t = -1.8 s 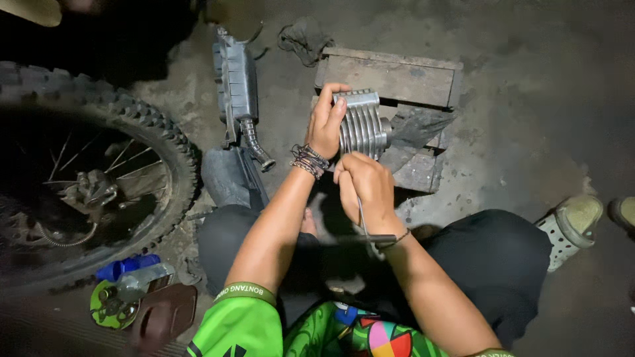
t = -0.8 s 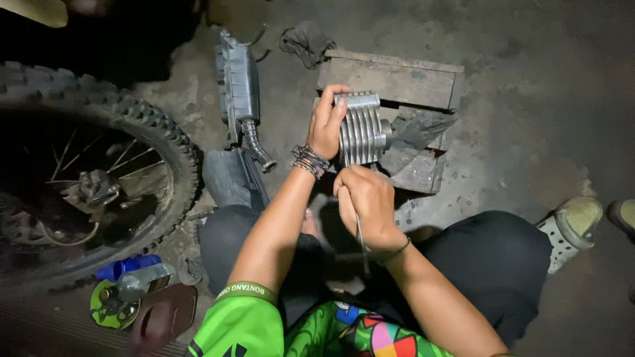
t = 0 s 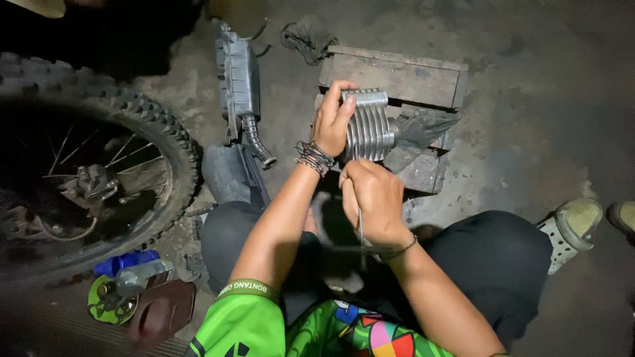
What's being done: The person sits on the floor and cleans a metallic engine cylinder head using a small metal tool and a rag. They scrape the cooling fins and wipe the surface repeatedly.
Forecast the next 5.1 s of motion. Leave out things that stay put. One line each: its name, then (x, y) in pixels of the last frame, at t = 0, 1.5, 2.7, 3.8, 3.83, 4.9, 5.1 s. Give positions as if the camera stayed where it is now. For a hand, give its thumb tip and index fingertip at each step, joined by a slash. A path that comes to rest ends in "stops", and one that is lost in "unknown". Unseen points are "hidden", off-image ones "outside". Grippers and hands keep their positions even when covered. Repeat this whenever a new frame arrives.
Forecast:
finned metal engine cylinder: (366, 125) (364, 127) (353, 111) (378, 128) stops
metal T-handle tool: (360, 218) (365, 225) (446, 187) (421, 166) (421, 166) (430, 167) (424, 166)
left hand: (351, 100)/(357, 90) (343, 100)/(353, 89) (321, 78)/(334, 81) (373, 93)/(368, 100) (373, 94)/(366, 100) (360, 102)/(349, 71) (369, 105)/(358, 72)
right hand: (350, 178)/(347, 190) (351, 183)/(343, 197) (417, 148)/(404, 144) (415, 119)/(408, 113) (414, 119)/(408, 113) (431, 122)/(414, 107) (429, 123)/(420, 105)

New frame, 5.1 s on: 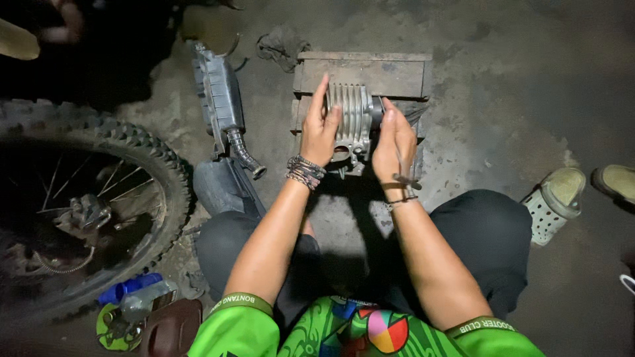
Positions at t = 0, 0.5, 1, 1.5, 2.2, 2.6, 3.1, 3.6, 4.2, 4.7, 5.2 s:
metal T-handle tool: (399, 155) (415, 149) (407, 148) (391, 153) (393, 162) (383, 168) (379, 164) (421, 148) (467, 96) (439, 56) (445, 64)
left hand: (337, 104)/(324, 73) (351, 108)/(329, 76) (356, 111)/(333, 79) (361, 120)/(336, 81) (363, 124)/(337, 84) (364, 125)/(337, 84) (359, 126)/(335, 85) (364, 131)/(337, 86) (353, 120)/(335, 83) stops
right hand: (397, 113)/(388, 97) (390, 106)/(392, 91) (380, 116)/(373, 103) (372, 120)/(368, 113) (374, 122)/(370, 118) (366, 124)/(368, 121) (365, 133)/(370, 123) (386, 121)/(380, 117) (401, 98)/(401, 95) (415, 62)/(423, 46) (451, 9)/(439, 50)

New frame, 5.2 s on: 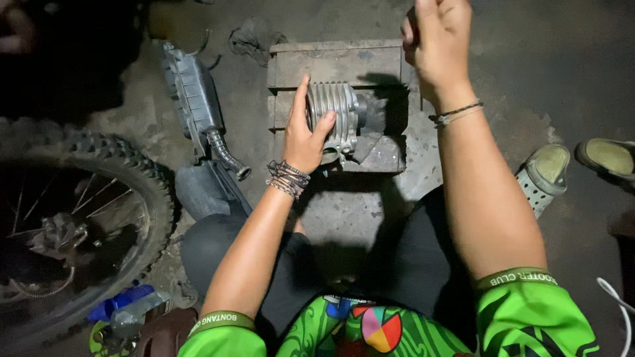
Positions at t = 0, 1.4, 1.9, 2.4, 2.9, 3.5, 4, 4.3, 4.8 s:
finned metal engine cylinder: (334, 116) (305, 129) (294, 125) (293, 125) (298, 124) (298, 126) (293, 131) stops
metal T-handle tool: (421, 50) (416, 64) (410, 81) (337, 147) (333, 155) (331, 158) (318, 174) (320, 171) (314, 169)
left hand: (330, 113)/(306, 78) (302, 117)/(292, 81) (281, 120)/(256, 90) (285, 118)/(248, 91) (300, 122)/(263, 88) (303, 133)/(269, 91) (295, 139)/(259, 101) (297, 134)/(259, 95) (301, 130)/(256, 93)
right hand: outside/(413, 35) outside (409, 74)/(409, 72) (354, 163)/(342, 157) (339, 182)/(329, 171) (327, 184)/(350, 203) (312, 212)/(313, 192) (327, 211)/(324, 175) (320, 210)/(320, 169)

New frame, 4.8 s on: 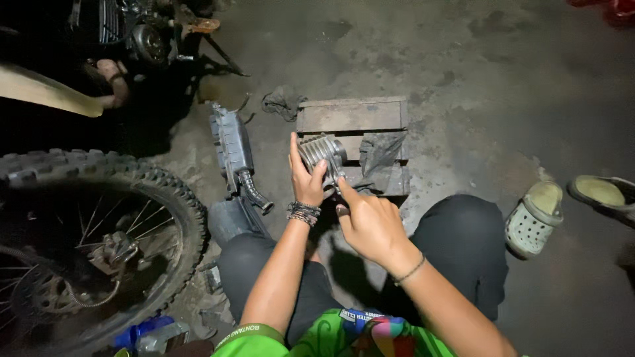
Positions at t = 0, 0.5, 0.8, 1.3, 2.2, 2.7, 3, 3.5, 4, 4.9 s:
left hand: (325, 158)/(292, 132) (321, 160)/(291, 137) (327, 161)/(296, 132) (337, 168)/(304, 134) (318, 162)/(292, 136) (308, 159)/(291, 136) (305, 159)/(290, 138) (330, 162)/(304, 136) (335, 165)/(311, 134) (329, 165)/(307, 135)
right hand: (341, 213)/(341, 184) (343, 208)/(337, 179) (349, 212)/(342, 180) (353, 204)/(349, 174) (339, 207)/(335, 184) (337, 204)/(332, 181) (337, 206)/(332, 183) (343, 206)/(346, 185) (351, 210)/(351, 189) (349, 207)/(348, 187)

